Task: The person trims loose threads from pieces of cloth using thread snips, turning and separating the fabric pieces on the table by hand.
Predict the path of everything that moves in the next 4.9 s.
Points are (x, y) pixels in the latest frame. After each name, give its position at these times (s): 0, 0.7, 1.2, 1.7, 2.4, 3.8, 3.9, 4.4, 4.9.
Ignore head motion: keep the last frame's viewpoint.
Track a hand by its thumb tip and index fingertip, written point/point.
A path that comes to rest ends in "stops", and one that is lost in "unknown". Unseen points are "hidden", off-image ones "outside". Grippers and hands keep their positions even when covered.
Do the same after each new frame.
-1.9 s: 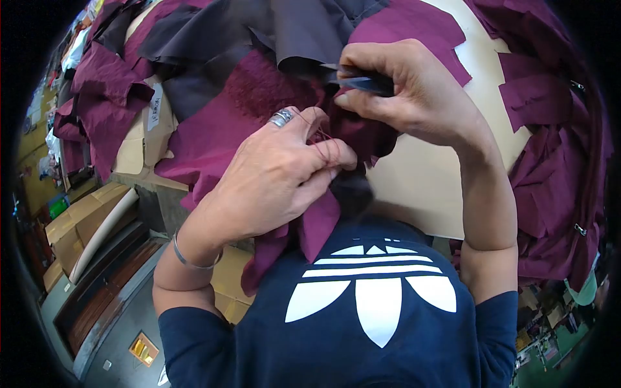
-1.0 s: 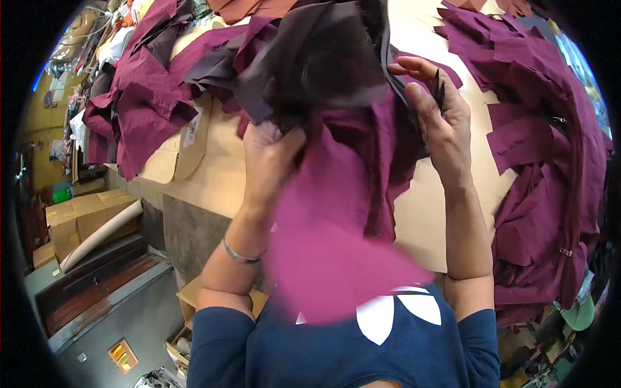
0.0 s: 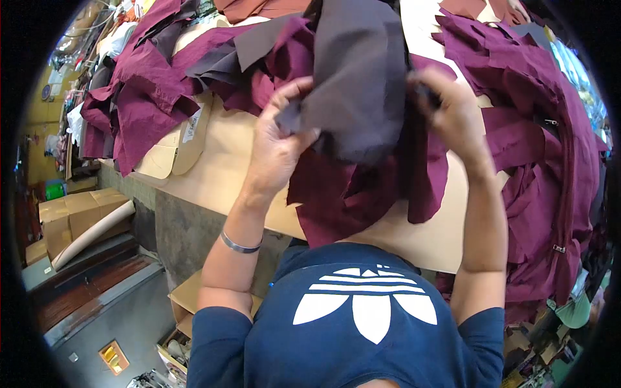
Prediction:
black thread snips: (427, 95) (425, 132) (406, 184) (414, 132) (415, 133) (355, 194) (352, 195) (362, 200) (377, 156)
maroon garment piece with dark grey lining: (354, 112) (364, 119) (367, 121) (365, 121) (365, 133) (346, 142) (347, 142) (344, 148) (343, 147)
left hand: (316, 132)/(312, 84) (345, 150)/(335, 103) (363, 157)/(355, 101) (350, 198)/(360, 179) (344, 173)/(339, 164) (321, 199)/(324, 181) (321, 192)/(326, 179) (324, 198)/(322, 181) (336, 199)/(329, 177)
right hand: (421, 100)/(409, 77) (427, 134)/(428, 102) (407, 138)/(394, 105) (398, 131)/(394, 117) (392, 133)/(387, 124) (357, 193)/(352, 180) (357, 194)/(351, 183) (363, 197)/(356, 181) (374, 156)/(368, 140)

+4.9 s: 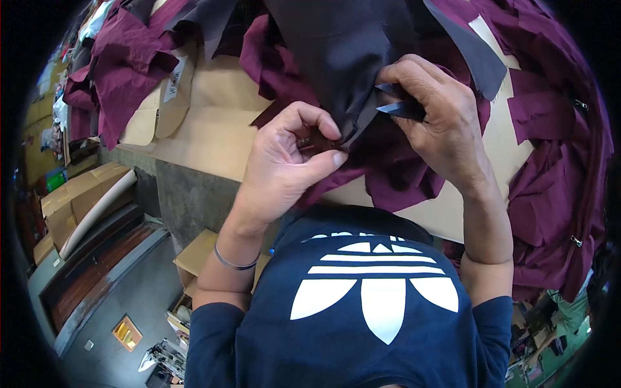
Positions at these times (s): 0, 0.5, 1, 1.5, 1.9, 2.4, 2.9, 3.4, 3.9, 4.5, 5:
black thread snips: (400, 102) (385, 208) (450, 170) (411, 141) (412, 145) (435, 158) (451, 227) (457, 163) (455, 172) (452, 186) (424, 123)
maroon garment piece with dark grey lining: (354, 87) (371, 86) (382, 85) (370, 91) (370, 90) (372, 95) (390, 102) (387, 103) (401, 104) (392, 102) (372, 92)
left hand: (344, 156)/(335, 127) (357, 144)/(368, 100) (356, 157)/(367, 115) (351, 164)/(359, 120) (346, 160)/(355, 125) (334, 140)/(336, 93) (360, 146)/(363, 103) (334, 146)/(338, 107) (341, 142)/(346, 108) (350, 155)/(353, 115) (364, 172)/(364, 121)
right hand: (395, 101)/(388, 78) (389, 174)/(385, 146) (420, 179)/(424, 165) (391, 148)/(389, 111) (394, 164)/(379, 110) (412, 157)/(417, 146) (409, 187)/(420, 183) (446, 167)/(455, 144) (436, 177)/(419, 164) (425, 205)/(435, 169) (385, 138)/(383, 113)

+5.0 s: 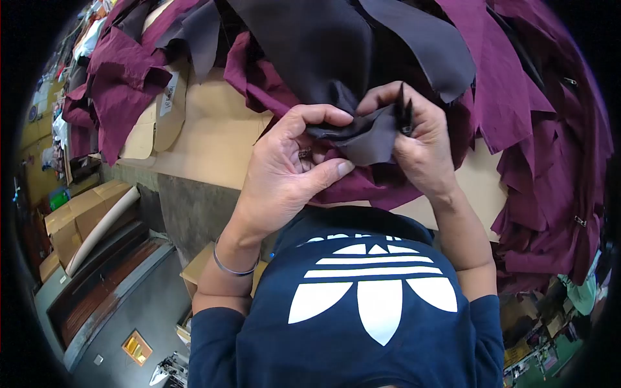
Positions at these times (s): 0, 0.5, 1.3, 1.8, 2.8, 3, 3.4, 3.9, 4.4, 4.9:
black thread snips: (405, 113) (392, 143) (403, 135) (451, 157) (374, 165) (379, 169) (350, 129) (379, 115) (372, 129) (371, 137)
maroon garment piece with dark grey lining: (349, 87) (346, 86) (341, 100) (344, 107) (336, 109) (335, 113) (328, 103) (326, 104) (327, 112) (325, 115)
left hand: (348, 165)/(344, 116) (350, 165)/(345, 118) (328, 172)/(326, 145) (337, 180)/(343, 138) (311, 175)/(301, 136) (310, 178)/(296, 140) (325, 189)/(324, 149) (318, 168)/(301, 149) (313, 194)/(293, 179) (312, 185)/(304, 178)
right hand: (368, 131)/(363, 107) (367, 140)/(366, 105) (367, 144)/(374, 123) (434, 186)/(440, 114) (360, 158)/(355, 142) (357, 164)/(353, 146) (317, 142)/(329, 145) (339, 121)/(340, 118) (324, 133)/(338, 125) (322, 143)/(338, 136)

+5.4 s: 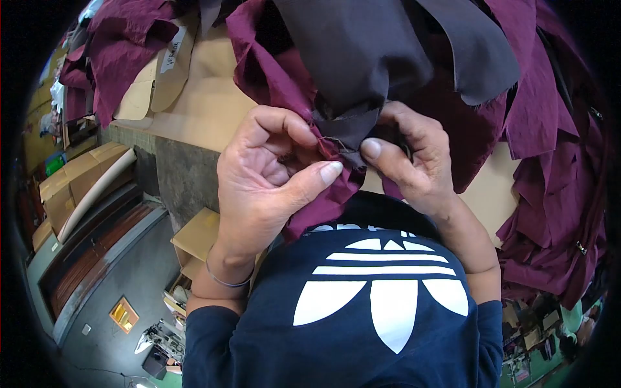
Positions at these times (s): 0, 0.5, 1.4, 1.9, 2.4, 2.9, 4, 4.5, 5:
black thread snips: (405, 145) (389, 136) (410, 165) (393, 131) (436, 135) hidden (405, 115) (401, 209) (401, 174)
maroon garment piece with dark grey lining: (364, 87) (360, 89) (363, 92) (340, 105) (371, 84) (389, 94) (384, 91) (387, 95) (388, 96)
left hand: (335, 167)/(308, 131) (334, 174)/(327, 147) (337, 170)/(327, 156) (326, 172)/(328, 152) (333, 163)/(349, 146) (363, 182)/(362, 113) (353, 176)/(367, 120) (357, 180)/(372, 121) (364, 189)/(370, 128)
right hand: (362, 143)/(359, 133) (358, 149)/(340, 137) (359, 153)/(378, 113) (358, 139)/(358, 140) (385, 126)/(388, 100) (477, 132)/(481, 80) (383, 138)/(392, 95) (398, 223)/(402, 176) (410, 185)/(407, 149)

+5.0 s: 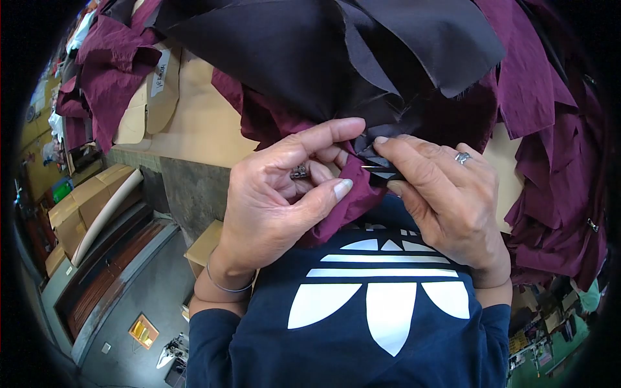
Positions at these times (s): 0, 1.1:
left hand: (345, 189)/(346, 127) (359, 194)/(361, 134)
right hand: (396, 180)/(387, 143) (407, 173)/(393, 150)

